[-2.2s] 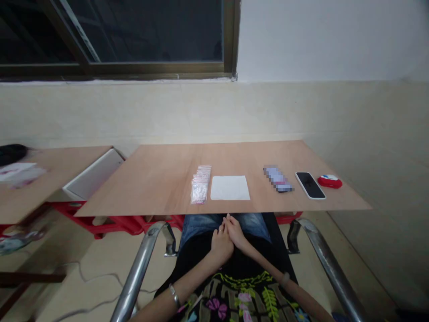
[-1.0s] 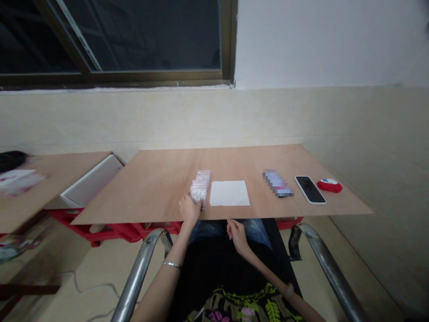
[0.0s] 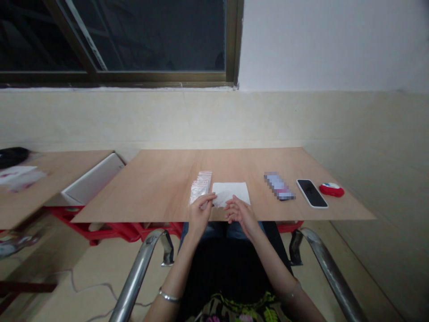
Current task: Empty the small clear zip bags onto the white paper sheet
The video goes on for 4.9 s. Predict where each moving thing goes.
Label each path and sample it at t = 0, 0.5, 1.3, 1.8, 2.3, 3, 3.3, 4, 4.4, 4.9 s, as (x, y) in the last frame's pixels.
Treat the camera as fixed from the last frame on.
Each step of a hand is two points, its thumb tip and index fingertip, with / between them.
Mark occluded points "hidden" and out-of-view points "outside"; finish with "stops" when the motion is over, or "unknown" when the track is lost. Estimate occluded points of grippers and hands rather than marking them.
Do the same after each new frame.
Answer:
small clear zip bag: (222, 199) (230, 206) (234, 211) (233, 211) (230, 214) (235, 211) (234, 211) (230, 213) (232, 216) (230, 229)
left hand: (211, 200)/(216, 197) (224, 207)/(227, 207) (236, 212)/(235, 201) (232, 213)/(235, 204) (233, 216)/(236, 205) (232, 211)/(238, 205) (231, 211)/(235, 209) (230, 209)/(227, 212) (229, 208)/(232, 205) (228, 232)/(230, 220)
right hand: (234, 198)/(227, 204) (236, 203)/(232, 207) (237, 206)/(232, 209) (238, 208)/(232, 212) (236, 213)/(233, 212) (238, 207)/(233, 212) (238, 207)/(232, 212) (241, 204)/(236, 201) (239, 206)/(233, 205) (234, 230)/(230, 226)

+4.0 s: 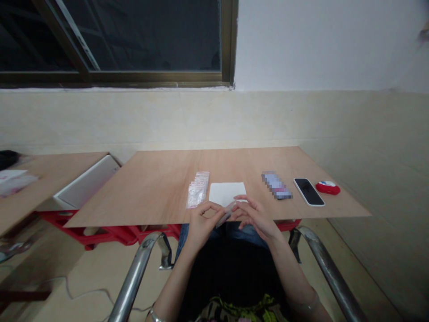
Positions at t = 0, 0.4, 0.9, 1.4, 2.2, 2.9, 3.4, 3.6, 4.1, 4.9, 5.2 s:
small clear zip bag: (227, 214) (230, 217) (228, 230) (227, 225) (224, 220) (226, 209) (229, 208) stops
left hand: (227, 210)/(224, 213) (227, 209)/(230, 206) (226, 233)/(228, 220) (227, 213)/(229, 210) (230, 207)/(229, 208) (232, 208)/(231, 197) (231, 210)/(231, 198) (230, 210)/(232, 198) (229, 210)/(236, 201) (233, 210)/(234, 199) (231, 209)/(230, 203)
right hand: (239, 205)/(233, 201) (236, 206)/(231, 206) (232, 231)/(228, 227) (227, 220)/(222, 222) (238, 204)/(231, 211) (233, 210)/(230, 205) (231, 212)/(233, 205) (232, 211)/(233, 205) (231, 211)/(233, 204) (236, 205)/(234, 205) (236, 205)/(234, 206)

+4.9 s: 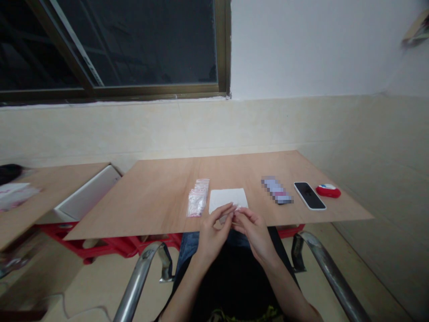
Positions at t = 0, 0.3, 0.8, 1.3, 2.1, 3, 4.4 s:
left hand: (233, 216)/(234, 206) (231, 216)/(230, 209) (232, 218)/(232, 209) (231, 216)/(230, 208) (232, 217)/(233, 226) (230, 218)/(230, 226) (221, 221)/(227, 206)
right hand: (236, 212)/(233, 212) (235, 212)/(234, 213) (234, 211)/(231, 216) (234, 211)/(234, 216) (234, 213)/(232, 223) (233, 216)/(232, 220) (226, 218)/(230, 213)

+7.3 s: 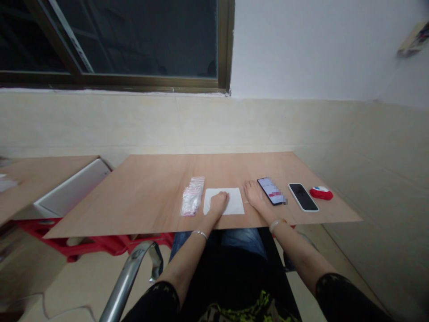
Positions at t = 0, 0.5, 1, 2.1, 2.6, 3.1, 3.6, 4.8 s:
small clear zip bag: (189, 203) (189, 203) (189, 203) (189, 203) (189, 203) (188, 196) (189, 197) (217, 189)
left hand: (228, 194)/(225, 197) (228, 194)/(225, 196) (227, 194)/(225, 196) (228, 193)/(226, 196) (218, 188)/(219, 194) (191, 196)/(185, 193) (192, 198)/(183, 194) (217, 190)/(220, 185)
right hand: (245, 187)/(247, 186) (240, 192)/(241, 184) (241, 190)/(243, 186) (245, 188)/(246, 186) (248, 181)/(250, 189) (241, 184)/(243, 188) (239, 185)/(244, 185) (223, 185)/(224, 185)

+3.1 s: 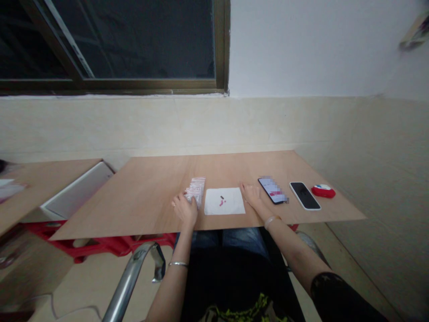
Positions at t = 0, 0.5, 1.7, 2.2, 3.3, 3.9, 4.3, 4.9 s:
small clear zip bag: (190, 197) (191, 198) (218, 189) (221, 185) (215, 183) (216, 185) (214, 188) (214, 189)
left hand: (192, 197)/(186, 194) (193, 199)/(184, 195) (218, 190)/(220, 186) (220, 191)/(223, 186) (214, 186)/(219, 190) (216, 188)/(218, 186) (216, 190)/(217, 191) (214, 189)/(216, 193)
right hand: (242, 184)/(245, 188) (240, 185)/(246, 185) (223, 186)/(224, 186) (225, 184)/(220, 189) (218, 189)/(215, 194) (218, 188)/(215, 193) (219, 191)/(219, 193) (215, 193)/(213, 194)

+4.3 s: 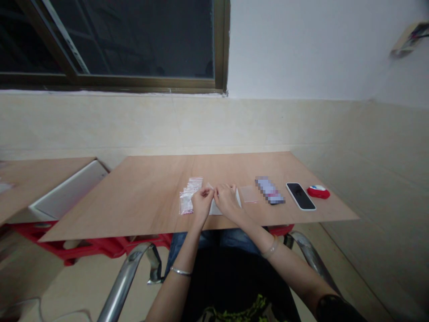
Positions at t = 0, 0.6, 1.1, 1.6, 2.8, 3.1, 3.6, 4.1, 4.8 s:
small clear zip bag: (211, 189) (212, 190) (210, 191) (215, 192) (218, 192) (219, 189) (217, 189) (237, 174) (249, 191)
right hand: (217, 191)/(216, 194) (213, 194)/(211, 194) (213, 195)/(213, 198) (219, 192)/(219, 193) (222, 186)/(228, 196) (212, 192)/(216, 192) (208, 203)/(215, 194) (231, 184)/(239, 183) (244, 185)/(248, 185)

